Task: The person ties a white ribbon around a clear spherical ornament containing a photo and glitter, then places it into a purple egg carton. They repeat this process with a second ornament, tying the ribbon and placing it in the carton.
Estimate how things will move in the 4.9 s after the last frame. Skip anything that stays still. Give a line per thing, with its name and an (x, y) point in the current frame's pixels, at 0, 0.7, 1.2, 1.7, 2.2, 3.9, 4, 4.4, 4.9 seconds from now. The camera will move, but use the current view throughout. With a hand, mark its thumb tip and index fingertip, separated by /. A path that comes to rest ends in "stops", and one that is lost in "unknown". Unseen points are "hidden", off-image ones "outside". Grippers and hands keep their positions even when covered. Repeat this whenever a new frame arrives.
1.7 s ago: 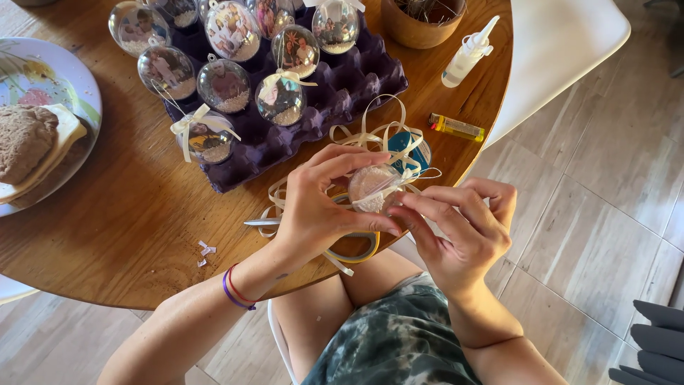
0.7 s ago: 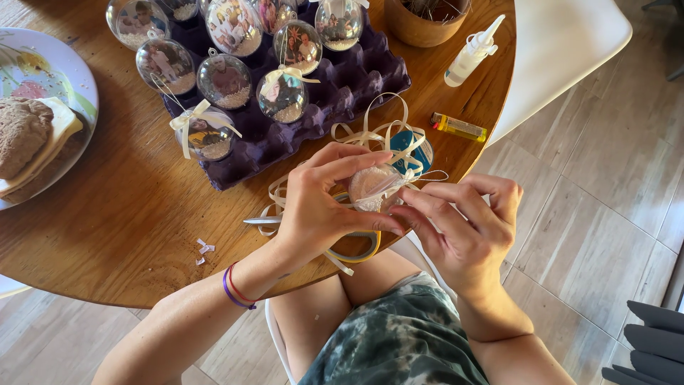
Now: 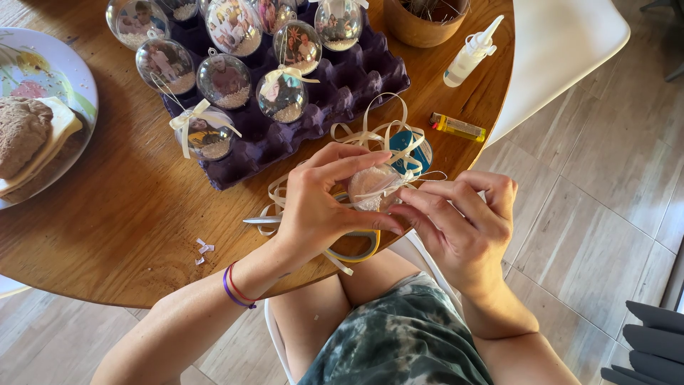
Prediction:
clear ball ornament with white bow: (375, 189) (378, 193) (385, 200) stops
left hand: (400, 229)/(387, 153) (403, 231)/(388, 155) (393, 227)/(395, 171) (391, 224)/(394, 167) (392, 223)/(395, 166) (392, 228)/(394, 161) (391, 228)/(394, 161) stops
right hand: (397, 197)/(404, 187) (401, 201)/(414, 192) (582, 182)/(572, 168) (557, 190)/(567, 194) (499, 202)/(505, 201) (513, 237)/(453, 195) (528, 288)/(555, 227) (565, 199)/(632, 208) (656, 200)/(670, 200)

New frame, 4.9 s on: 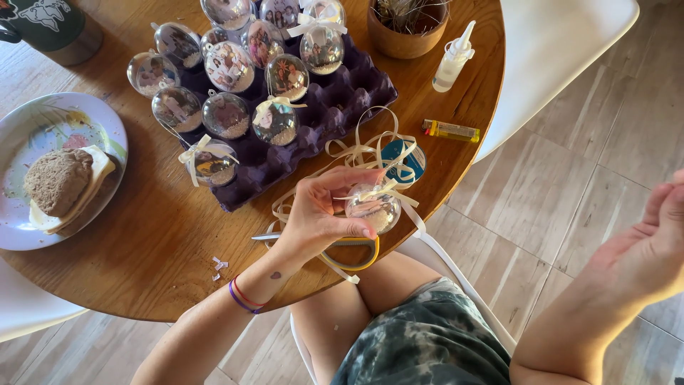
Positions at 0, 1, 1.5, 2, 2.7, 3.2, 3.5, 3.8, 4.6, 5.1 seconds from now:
left hand: (379, 233)/(380, 176) (376, 233)/(376, 175) (382, 244)/(381, 180) (378, 239)/(379, 179) (378, 239)/(378, 178) (381, 246)/(381, 180) (387, 252)/(382, 183) stops

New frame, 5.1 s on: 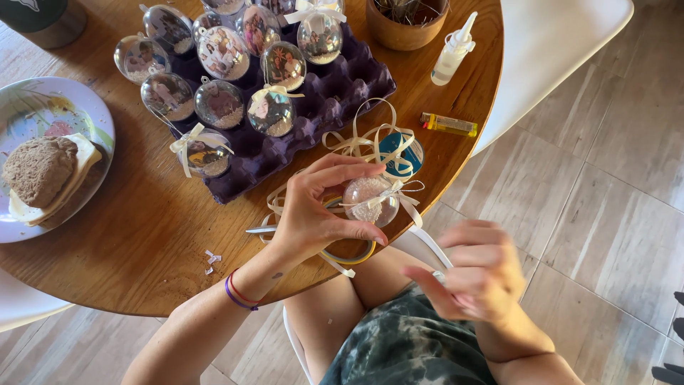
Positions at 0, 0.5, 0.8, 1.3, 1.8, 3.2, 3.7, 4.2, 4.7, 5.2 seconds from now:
right hand: (404, 283)/(445, 279) (397, 304)/(434, 293) (400, 306)/(436, 291) (393, 244)/(439, 269) (391, 231)/(427, 260) (392, 225)/(433, 260) (393, 224)/(432, 262) (439, 269)/(439, 258) (414, 223)/(420, 237) (395, 211)/(423, 242)

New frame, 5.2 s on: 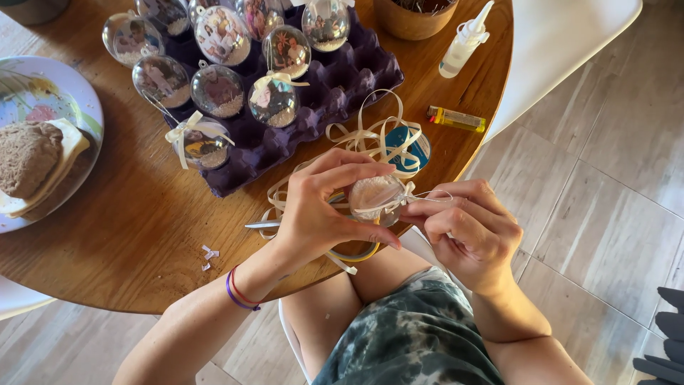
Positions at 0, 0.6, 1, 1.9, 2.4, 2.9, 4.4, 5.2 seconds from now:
right hand: (408, 207)/(436, 240) (439, 262)/(462, 253) (480, 216)/(502, 244) (419, 231)/(418, 252) (433, 232)/(432, 258) (418, 225)/(422, 253) (418, 213)/(418, 253) (421, 216)/(419, 252)

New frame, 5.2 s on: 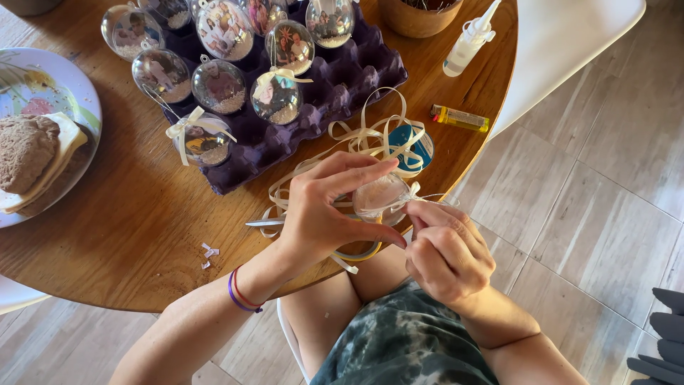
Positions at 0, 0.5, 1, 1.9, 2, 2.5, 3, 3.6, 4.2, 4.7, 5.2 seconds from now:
clear ball ornament with white bow: (382, 199) (382, 198) (380, 192) (390, 29) (385, 39) (357, 86) (340, 114) (337, 117) (344, 110) (348, 110) (364, 120)
left hand: (403, 242)/(393, 164) (394, 233)/(390, 162) (383, 216)/(383, 154) (371, 166)/(366, 126) (376, 166)/(366, 124) (349, 60)/(337, 26) (331, 91)/(333, 84) (327, 102)/(332, 90) (276, 68)/(280, 36) outside/(1, 158) outside
right hand: (424, 216)/(422, 252) (496, 232)/(512, 283) (478, 196)/(503, 200) (367, 72)/outside (359, 74)/outside (339, 119)/(372, 43) (332, 143)/(355, 77) (331, 144)/(356, 83) (336, 141)/(358, 72) (339, 140)/(360, 72) (362, 158)/(382, 81)

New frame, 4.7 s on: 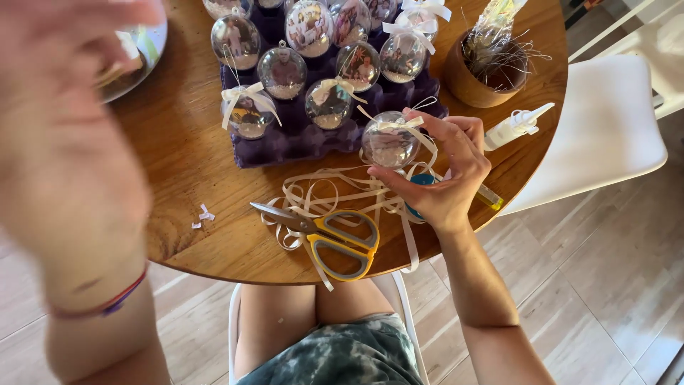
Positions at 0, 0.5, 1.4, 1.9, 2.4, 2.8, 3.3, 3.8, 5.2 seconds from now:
clear ball ornament with white bow: (390, 141) (402, 157) (403, 294) (402, 298) (400, 327) (400, 354) (399, 352) (408, 334) (404, 361)
left hand: (42, 56)/(80, 55) outside outside/(400, 325) outside outside outside outside outside outside
right hand: (370, 164)/(415, 115) (385, 188)/(432, 130) (384, 330)/(435, 269) (381, 336)/(437, 275) (380, 364)/(434, 307) (371, 379)/(438, 348) (366, 369)/(438, 352) (376, 364)/(438, 317) (371, 382)/(439, 355)

